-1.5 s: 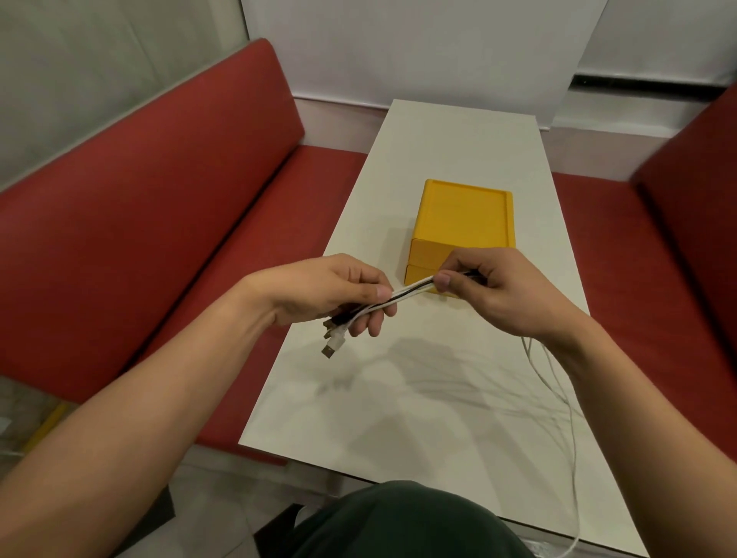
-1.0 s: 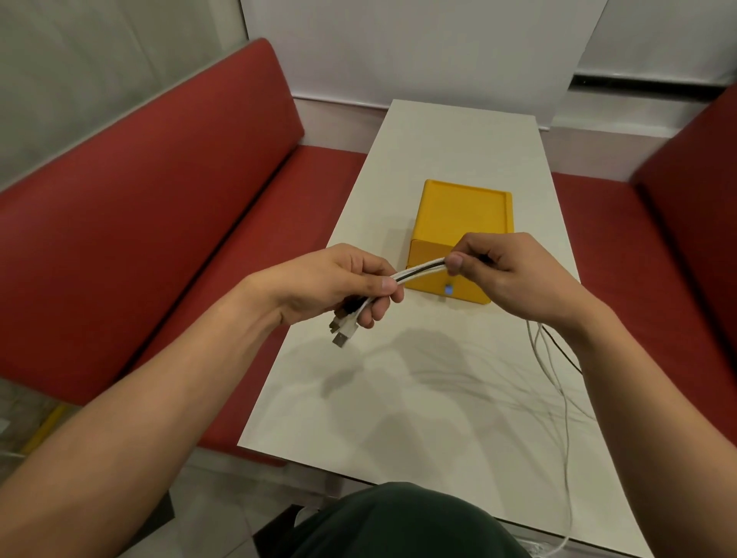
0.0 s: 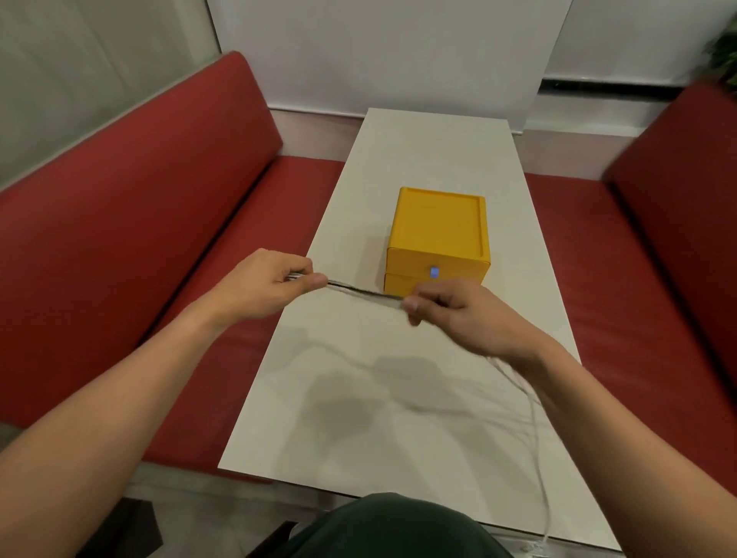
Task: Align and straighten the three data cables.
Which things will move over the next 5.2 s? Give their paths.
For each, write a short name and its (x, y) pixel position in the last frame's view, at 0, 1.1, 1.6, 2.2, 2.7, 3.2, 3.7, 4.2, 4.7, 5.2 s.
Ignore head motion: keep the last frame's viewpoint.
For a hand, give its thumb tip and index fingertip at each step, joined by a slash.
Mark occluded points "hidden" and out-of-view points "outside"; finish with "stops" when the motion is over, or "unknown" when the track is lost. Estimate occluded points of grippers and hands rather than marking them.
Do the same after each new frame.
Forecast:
bundle of black and white data cables: (374, 293) (403, 291) (409, 309) (402, 271) (371, 277) (383, 326) (351, 316) (375, 319) (354, 319) (382, 309)
left hand: (330, 278)/(293, 294) (343, 272)/(335, 294) (353, 273)/(338, 295) (313, 246)/(296, 263) (223, 260)/(216, 276) (255, 295)/(245, 308) (267, 270)/(254, 286) (255, 322)/(230, 338) (231, 316)/(211, 331) (277, 317)/(254, 334)
right hand: (404, 301)/(416, 327) (441, 304)/(430, 296) (401, 295)/(395, 297) (428, 284)/(440, 303) (492, 305)/(533, 310) (548, 365)/(529, 323) (338, 318)/(371, 339) (443, 318)/(453, 321) (431, 293)/(454, 326) (473, 284)/(489, 313)

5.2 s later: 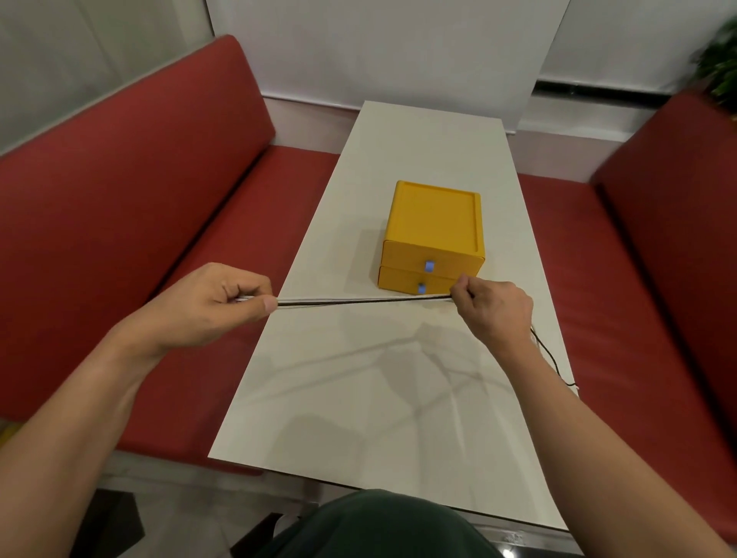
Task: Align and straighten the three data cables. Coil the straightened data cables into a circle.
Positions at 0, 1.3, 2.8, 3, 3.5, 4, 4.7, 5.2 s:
bundle of black and white data cables: (380, 299) (361, 297) (388, 275) (397, 280) (393, 284) (399, 249) (353, 251) (356, 262)
left hand: (276, 304)/(252, 321) (345, 293)/(338, 317) (381, 296)/(395, 307) (392, 297)/(407, 314) (394, 283)/(425, 303) (387, 260)/(407, 280) (366, 217)/(387, 194) (361, 232)/(373, 195)
right hand: (468, 277)/(483, 307) (374, 298)/(373, 311) (402, 263)/(405, 274) (406, 262)/(410, 271) (405, 264)/(409, 275) (419, 246)/(402, 251) (393, 270)/(389, 285) (380, 285)/(364, 303)

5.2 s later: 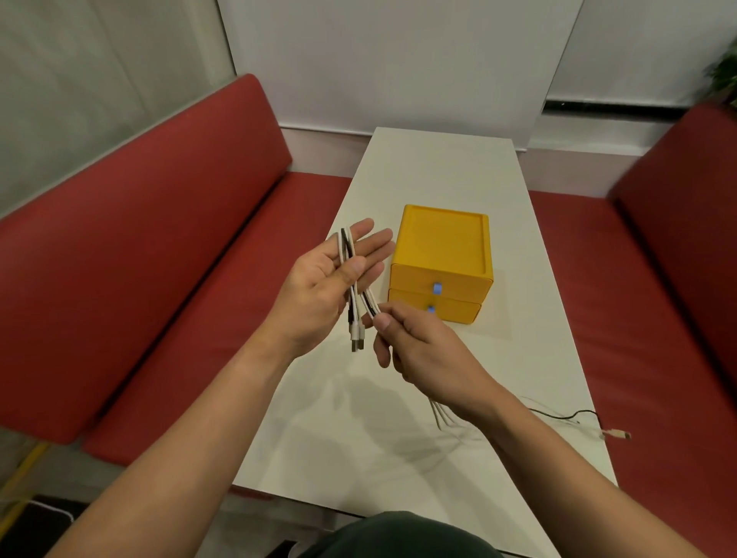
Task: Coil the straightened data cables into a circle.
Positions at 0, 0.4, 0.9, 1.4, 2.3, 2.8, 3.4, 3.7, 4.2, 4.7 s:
bundle of black and white data cables: (357, 290) (367, 314) (390, 307) (397, 313) (409, 287) (407, 265) (405, 273) (401, 267) (402, 266) (396, 281)
left hand: (361, 260)/(372, 226) (370, 262)/(377, 229) (387, 290)/(408, 271) (396, 307)/(411, 347) (396, 269)/(399, 301) (387, 245)/(396, 272) (388, 235)/(402, 262) (390, 234)/(407, 253) (380, 229)/(397, 255) (387, 248)/(412, 275)
right hand: (380, 313)/(366, 330) (377, 346)/(364, 356) (413, 298)/(413, 331) (408, 270)/(429, 300) (417, 272)/(390, 276) (402, 265)/(412, 223) (411, 243)/(396, 263) (411, 228)/(407, 260) (422, 226)/(405, 266) (411, 236)/(411, 272)

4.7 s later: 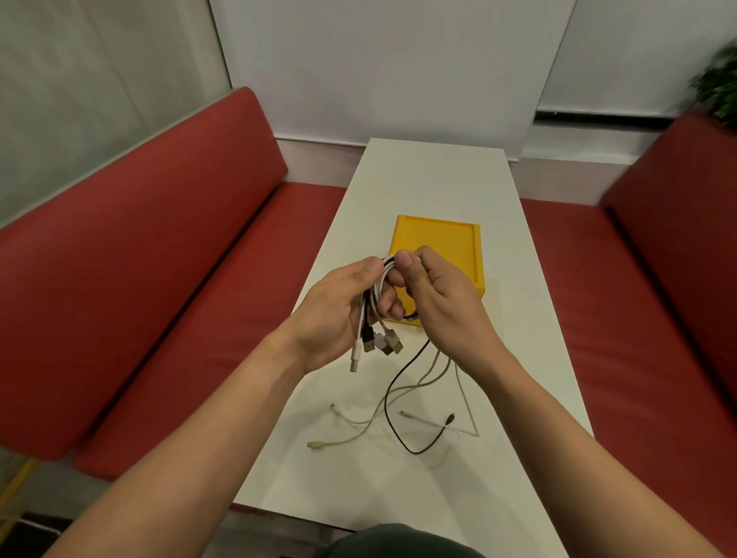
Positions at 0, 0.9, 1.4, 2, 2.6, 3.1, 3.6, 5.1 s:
bundle of black and white data cables: (386, 293) (395, 288) (390, 293) (387, 302) (387, 306) (378, 293) (359, 303) (387, 345)
left hand: (377, 261)/(401, 287) (377, 253)/(399, 280) (371, 259)/(408, 279) (374, 264)/(404, 299) (373, 270)/(423, 283) (363, 250)/(406, 248) (347, 250)/(373, 248) (389, 314)/(425, 345)
right hand: (399, 249)/(400, 285) (415, 259)/(395, 247) (406, 261)/(389, 249) (406, 269)/(389, 262) (400, 274)/(371, 267) (399, 284)/(384, 261) (378, 338)/(371, 332) (407, 315)/(392, 307)

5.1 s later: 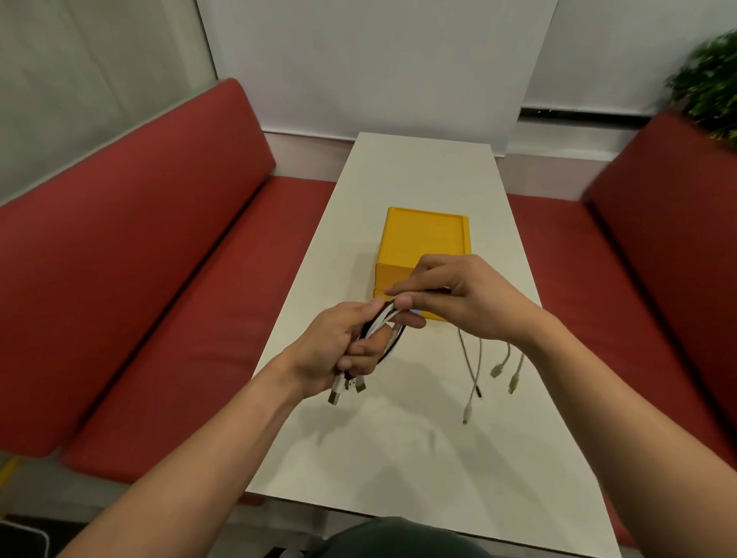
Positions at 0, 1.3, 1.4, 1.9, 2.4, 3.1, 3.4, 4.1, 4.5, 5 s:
bundle of black and white data cables: (382, 327) (382, 285) (381, 282) (379, 273) (386, 281) (385, 295) (383, 289) (376, 286) (368, 274) (361, 270)
left hand: (384, 297)/(420, 326) (368, 251)/(382, 271) (366, 247)/(380, 269) (365, 236)/(383, 257) (374, 244)/(381, 271) (386, 248)/(399, 296) (364, 237)/(384, 293) (371, 239)/(414, 268) (355, 240)/(393, 257) (346, 235)/(385, 236)
right hand: (402, 297)/(387, 290) (405, 253)/(382, 248) (403, 251)/(380, 249) (396, 245)/(380, 242) (385, 263)/(381, 239) (397, 272)/(383, 277) (393, 262)/(379, 279) (398, 250)/(375, 269) (382, 256)/(363, 249) (386, 282)/(374, 261)

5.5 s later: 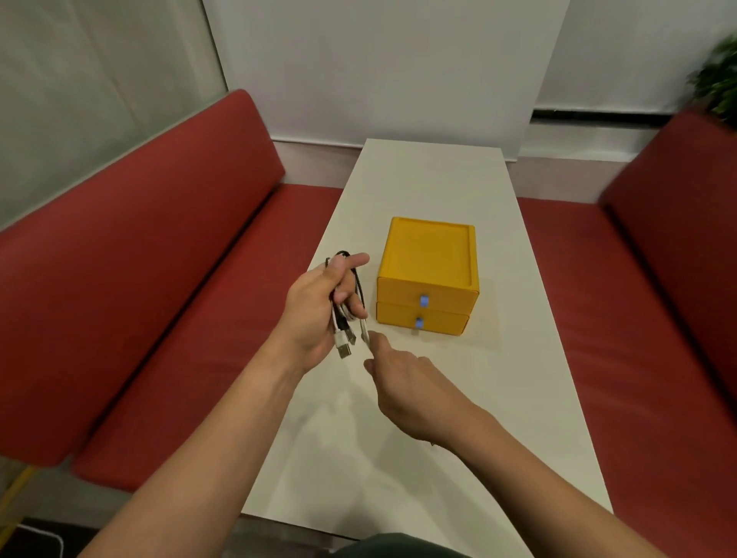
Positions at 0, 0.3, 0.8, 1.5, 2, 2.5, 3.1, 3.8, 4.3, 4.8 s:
bundle of black and white data cables: (348, 301) (358, 323) (382, 371) (374, 355) (387, 336) (391, 332) (397, 324) (385, 337) (384, 342) (377, 350)
left hand: (342, 258)/(367, 272) (370, 275)/(387, 285) (391, 346)/(394, 369) (392, 305)/(379, 349) (386, 302)/(394, 315) (389, 299)/(401, 315) (388, 309)/(396, 301) (382, 299)/(384, 329) (379, 307)/(388, 312) (397, 318)/(404, 329)
right hand: (374, 363)/(369, 349) (382, 393)/(380, 382) (396, 347)/(410, 352) (381, 332)/(379, 342) (396, 302)/(382, 300) (399, 301)/(385, 297) (405, 298)/(393, 285) (398, 306)/(385, 299) (396, 314)/(392, 312) (441, 317)/(407, 298)

